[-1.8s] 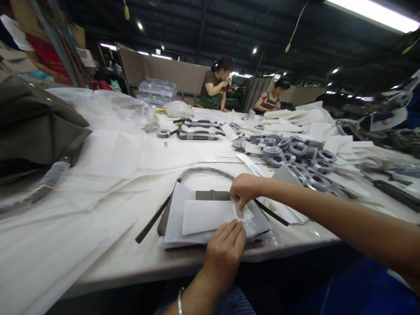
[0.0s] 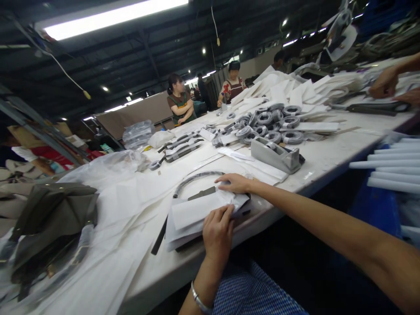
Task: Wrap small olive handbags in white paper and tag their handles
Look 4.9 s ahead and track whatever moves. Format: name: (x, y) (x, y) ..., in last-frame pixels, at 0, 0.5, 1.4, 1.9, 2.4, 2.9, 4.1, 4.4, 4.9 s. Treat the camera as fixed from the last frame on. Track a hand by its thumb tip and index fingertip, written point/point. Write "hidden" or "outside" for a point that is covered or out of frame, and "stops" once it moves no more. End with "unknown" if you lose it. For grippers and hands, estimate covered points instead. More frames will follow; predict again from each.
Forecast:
small olive handbag in white wrapping: (202, 213) (205, 209) (194, 208) (194, 205) (193, 204) (192, 203) (193, 188) (214, 189) (210, 204)
white paper strip: (227, 199) (224, 197) (208, 187) (204, 181) (205, 181) (203, 180) (199, 167) (223, 174) hidden
white paper strip: hidden hidden hidden (252, 168) (258, 170) (255, 169) (218, 247) (214, 255) (199, 195)
left hand: (231, 218)/(234, 205) (195, 230)/(200, 213) (185, 238)/(182, 218) (181, 232)/(178, 217) (183, 231)/(180, 217) (182, 231)/(178, 217) (182, 217)/(178, 204) (199, 218)/(205, 204) (209, 224)/(214, 211)
right hand: (219, 187)/(215, 183) (242, 215)/(225, 209) (201, 232)/(197, 217) (246, 185)/(241, 180) (270, 172)/(271, 175) (264, 170)/(264, 171) (197, 222)/(187, 213) (221, 239)/(216, 244) (195, 184)/(193, 185)

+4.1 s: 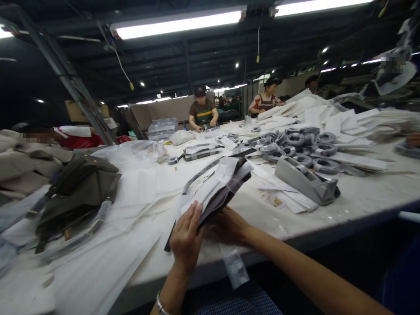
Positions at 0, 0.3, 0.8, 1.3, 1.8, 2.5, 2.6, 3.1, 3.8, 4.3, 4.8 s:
small olive handbag in white wrapping: (213, 192) (235, 199) (226, 213) (220, 219) (221, 219) (231, 210) (231, 212) (231, 212) (232, 215) (234, 215) (236, 214)
white paper strip: (228, 173) (253, 186) hidden hidden hidden (251, 200) (252, 201) (252, 200) (249, 201) (253, 204) (256, 203)
white paper strip: (233, 262) (233, 270) (218, 201) (203, 208) (197, 190) (214, 222) (215, 224) (216, 224) (213, 224) (218, 234) (224, 266)
left hand: (201, 219)/(201, 205) (218, 225)/(228, 213) (228, 234)/(235, 222) (228, 238)/(235, 226) (230, 239)/(235, 228) (224, 242)/(226, 233) (223, 242)/(224, 232) (227, 246)/(221, 228) (223, 245)/(227, 231) stops
right hand: (212, 229)/(203, 216) (240, 255)/(232, 259) (216, 189)/(212, 189) (199, 197)/(202, 197) (194, 188)/(197, 186) (221, 224)/(217, 226) (223, 225)/(218, 228) (224, 227)/(223, 232) (207, 213)/(207, 217) (243, 273)/(230, 267) (239, 273)/(227, 272)

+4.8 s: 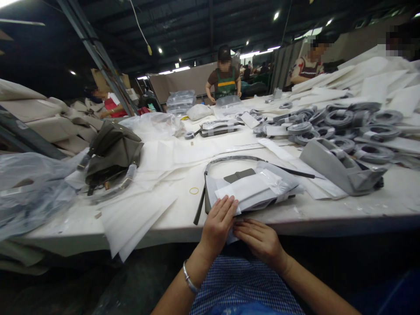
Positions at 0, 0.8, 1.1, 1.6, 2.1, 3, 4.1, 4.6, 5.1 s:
small olive handbag in white wrapping: (249, 189) (251, 188) (252, 188) (251, 188) (248, 188) (241, 184) (243, 187) (246, 186) (247, 187)
white paper strip: (274, 181) (275, 181) (275, 183) (274, 182) (273, 182) (265, 180) (272, 181) stops
white paper strip: (232, 229) (235, 236) (234, 234) (234, 233) (227, 211) (225, 196) stops
left hand: (234, 215)/(238, 202) (230, 214)/(236, 200) (225, 211)/(235, 199) (227, 210)/(236, 198) (227, 211)/(231, 202) (220, 212)/(225, 203) (221, 212)/(229, 199) stops
right hand: (244, 238)/(233, 235) (240, 234)/(232, 231) (243, 232)/(231, 230) (242, 230)/(232, 229) (236, 212)/(226, 208) (229, 197)/(231, 198) unknown

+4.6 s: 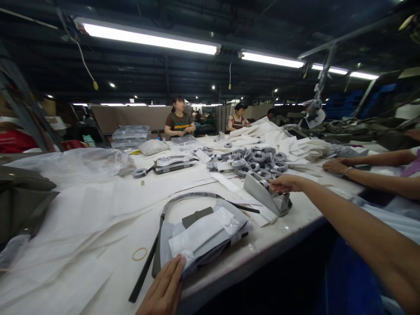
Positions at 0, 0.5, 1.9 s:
small olive handbag in white wrapping: (202, 233) (203, 233) (186, 239)

